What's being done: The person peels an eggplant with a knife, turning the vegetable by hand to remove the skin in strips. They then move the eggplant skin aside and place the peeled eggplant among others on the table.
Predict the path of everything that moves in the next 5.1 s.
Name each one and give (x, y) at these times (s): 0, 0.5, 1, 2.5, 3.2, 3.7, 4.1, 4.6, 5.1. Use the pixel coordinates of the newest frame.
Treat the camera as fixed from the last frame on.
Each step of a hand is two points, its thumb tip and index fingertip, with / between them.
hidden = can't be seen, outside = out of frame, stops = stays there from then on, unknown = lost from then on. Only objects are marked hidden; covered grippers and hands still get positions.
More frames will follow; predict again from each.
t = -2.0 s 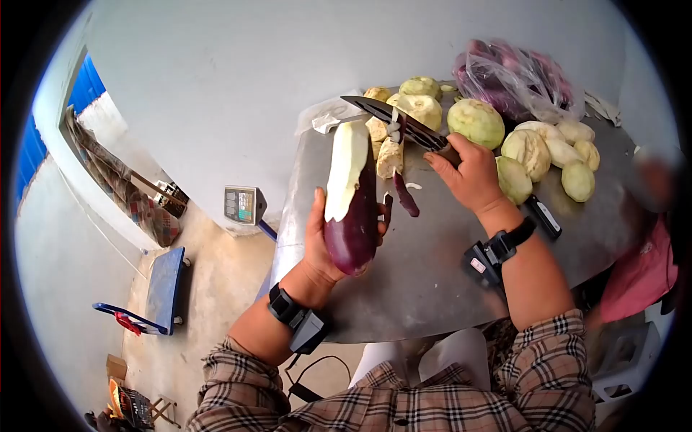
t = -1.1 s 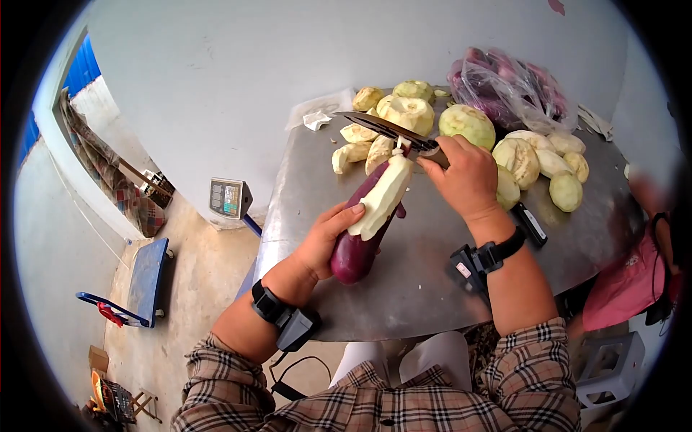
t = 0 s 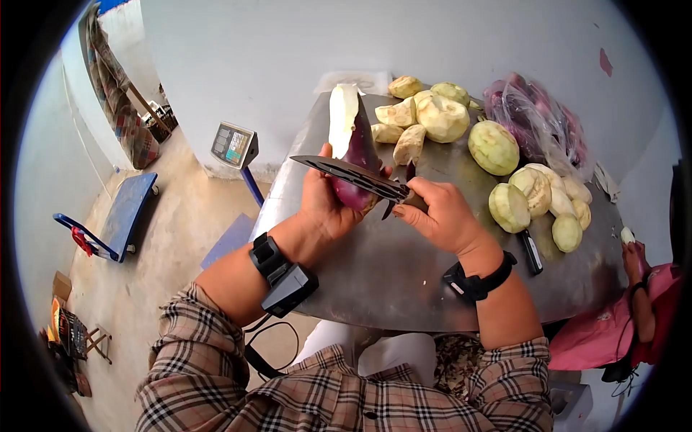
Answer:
large partly peeled purple eggplant: (353, 149) (369, 147) (365, 144) (373, 153) (376, 154) (372, 153) (383, 165) (383, 166) (382, 176)
large knife with dark patterned blade: (362, 178) (349, 195) (354, 189) (364, 171) (360, 176) (378, 164) (377, 161) (396, 150) (386, 158)
left hand: (325, 146)/(371, 151) (325, 146)/(366, 150) (321, 148)/(361, 148) (341, 155)/(377, 163) (334, 144)/(381, 161) (340, 148)/(381, 159) (349, 159)/(390, 167) (352, 148)/(400, 169) (357, 155)/(398, 178)
right hand: (393, 211)/(410, 202) (385, 222)/(407, 209) (386, 215)/(415, 204) (398, 200)/(425, 192) (392, 208)/(419, 200) (406, 196)/(434, 189) (405, 196)/(434, 188) (420, 186)/(443, 179) (413, 192)/(440, 186)

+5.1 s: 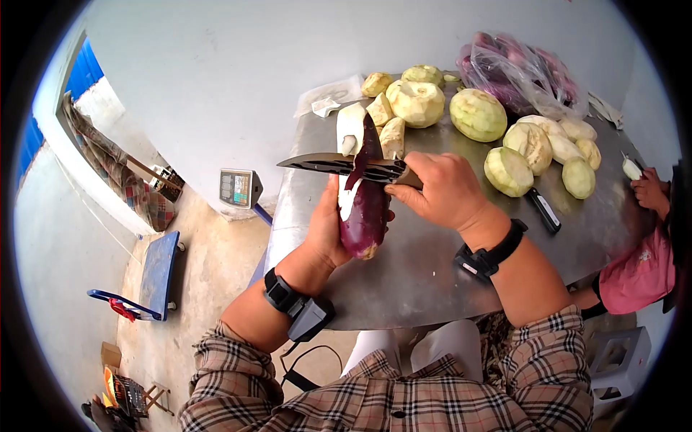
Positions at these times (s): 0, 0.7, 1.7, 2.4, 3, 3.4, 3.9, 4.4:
large partly peeled purple eggplant: (360, 184) (360, 186) (369, 190) (367, 187) (341, 177) (347, 173) (347, 173) (366, 183)
large knife with dark patterned blade: (353, 166) (395, 119) (361, 161) (407, 112) (399, 124) (392, 153) (391, 163) (405, 143)
left hand: (329, 172)/(376, 180) (325, 170)/(376, 178) (338, 170)/(385, 183) (331, 173)/(383, 180) (306, 180)/(361, 161) (320, 180)/(362, 163) (322, 173)/(367, 165) (348, 180)/(377, 176)
right hand: (388, 191)/(415, 176) (415, 156)/(438, 154) (396, 185)/(415, 166) (429, 147)/(447, 144) (434, 154)/(454, 145) (427, 171)/(432, 160) (424, 178)/(423, 163) (433, 167)/(434, 146)

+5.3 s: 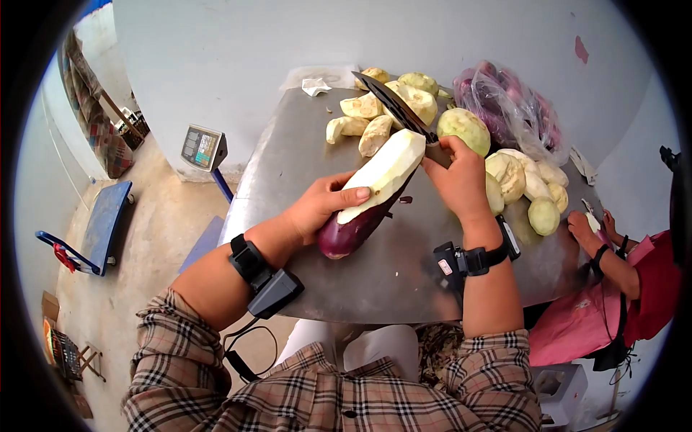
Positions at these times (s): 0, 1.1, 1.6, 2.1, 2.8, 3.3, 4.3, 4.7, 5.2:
large partly peeled purple eggplant: (372, 194) (382, 187) (387, 181) (368, 161) (343, 136) (347, 139) (339, 138) (341, 138) (368, 155)
large knife with dark patterned blade: (403, 111) (439, 118) (454, 122) (424, 115) (336, 157) (353, 147) (401, 120) (416, 103) (425, 105)
left hand: (371, 188)/(377, 186) (374, 182)/(386, 174) (353, 175)/(353, 165) (356, 178)/(371, 159) (350, 176)/(351, 149) (344, 175)/(351, 146) (328, 168)/(347, 145) (331, 174)/(351, 142) (348, 199)/(363, 151)
right hand: (422, 158)/(436, 147) (401, 160)/(399, 161) (421, 147)/(411, 149) (416, 147)/(417, 149) (369, 190)/(393, 184) (382, 180)/(407, 176) (417, 155)/(440, 162) (430, 145)/(450, 139) (440, 143)/(459, 130)

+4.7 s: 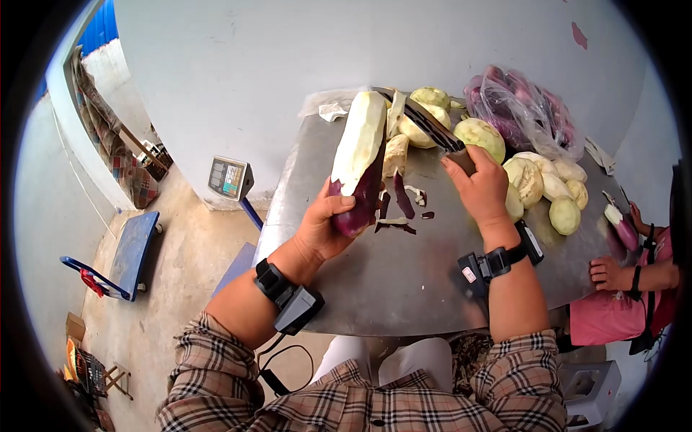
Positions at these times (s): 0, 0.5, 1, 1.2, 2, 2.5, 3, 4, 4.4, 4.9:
large partly peeled purple eggplant: (359, 164) (386, 177) (357, 159) (350, 162) (352, 159) (344, 155) (338, 151) (351, 159) stops
large knife with dark patterned blade: (426, 122) (435, 122) (429, 118) (370, 162) (340, 209) (337, 183) (329, 169) (338, 196) (345, 189) (349, 189)
left hand: (353, 199)/(369, 167) (371, 221)/(381, 173) (348, 189)/(366, 167) (330, 174)/(360, 169) (313, 165)/(357, 166) (307, 162)/(347, 159) (303, 161)/(344, 158) (316, 161)/(351, 160) (316, 162)/(353, 164) (317, 162)/(355, 165)
right hand: (444, 161)/(463, 153) (454, 158)/(470, 142) (441, 165)/(449, 160) (402, 196)/(422, 193) (375, 230)/(402, 217) (366, 214)/(393, 221) (356, 207)/(372, 224) (369, 221)/(395, 216) (374, 215)/(398, 208) (378, 213)/(406, 204)

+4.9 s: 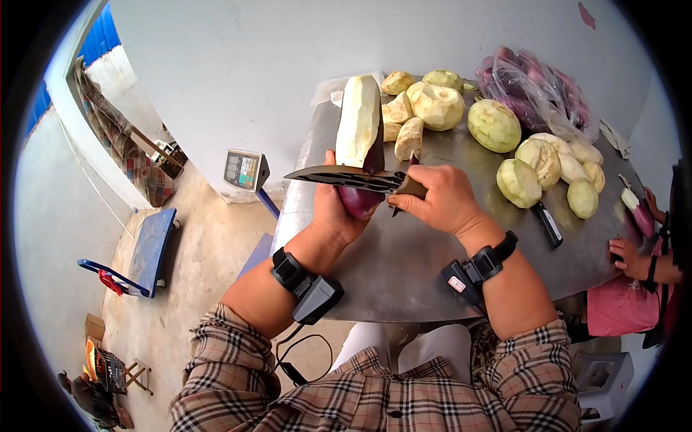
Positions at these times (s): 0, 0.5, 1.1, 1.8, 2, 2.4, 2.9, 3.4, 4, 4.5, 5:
large partly peeled purple eggplant: (360, 146) (355, 143) (364, 143) (366, 147) (366, 149) (368, 148) (372, 151) (374, 156) (379, 162) (384, 166) (386, 171)
large knife with dark patterned blade: (358, 178) (373, 159) (353, 179) (358, 170) (359, 171) (366, 167) (380, 151) (368, 157) (413, 118) (375, 155) (395, 135)
left hand: (325, 152)/(365, 153) (320, 151)/(362, 150) (325, 149)/(368, 153) (331, 151)/(369, 154) (336, 152)/(371, 158) (337, 150)/(374, 153) (336, 145)/(387, 151) (348, 153)/(387, 161) (352, 150)/(398, 156) (351, 153)/(399, 164) (355, 150)/(405, 164)
right hand: (389, 202)/(417, 191) (401, 185)/(429, 178) (386, 204)/(413, 194) (390, 195)/(421, 186) (392, 195)/(424, 185) (397, 191)/(428, 180) (408, 180)/(436, 174) (399, 185)/(429, 178) (434, 154)/(456, 160) (408, 184)/(434, 179) (424, 167)/(445, 165)

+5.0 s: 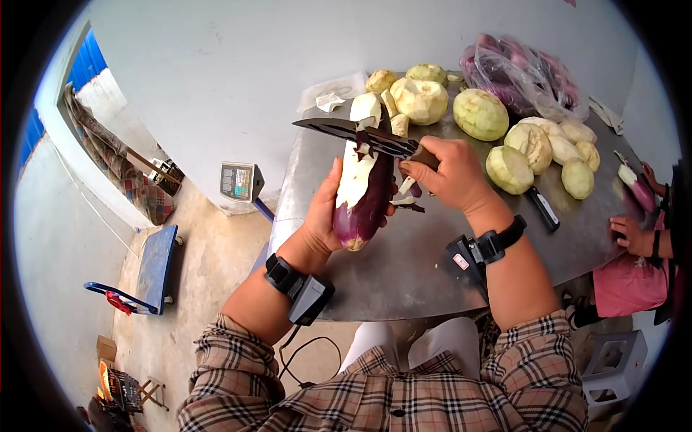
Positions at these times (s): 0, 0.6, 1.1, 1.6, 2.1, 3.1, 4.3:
large partly peeled purple eggplant: (364, 174) (365, 171) (364, 177) (368, 181) (357, 169) (382, 186) (339, 154)
large knife with dark patterned blade: (369, 137) (355, 153) (374, 134) (411, 103) (405, 114) (409, 108) (334, 201)
left hand: (332, 156)/(383, 165) (331, 157)/(380, 168) (335, 158)/(385, 169) (337, 163)/(391, 175) (319, 163)/(378, 164) (362, 167)/(393, 180) (303, 157)/(344, 146)
right hand: (399, 167)/(423, 162) (388, 180)/(415, 169) (403, 164)/(423, 159) (429, 138)/(451, 150) (430, 142)/(451, 138) (437, 137)/(454, 132) (374, 218)/(392, 204)

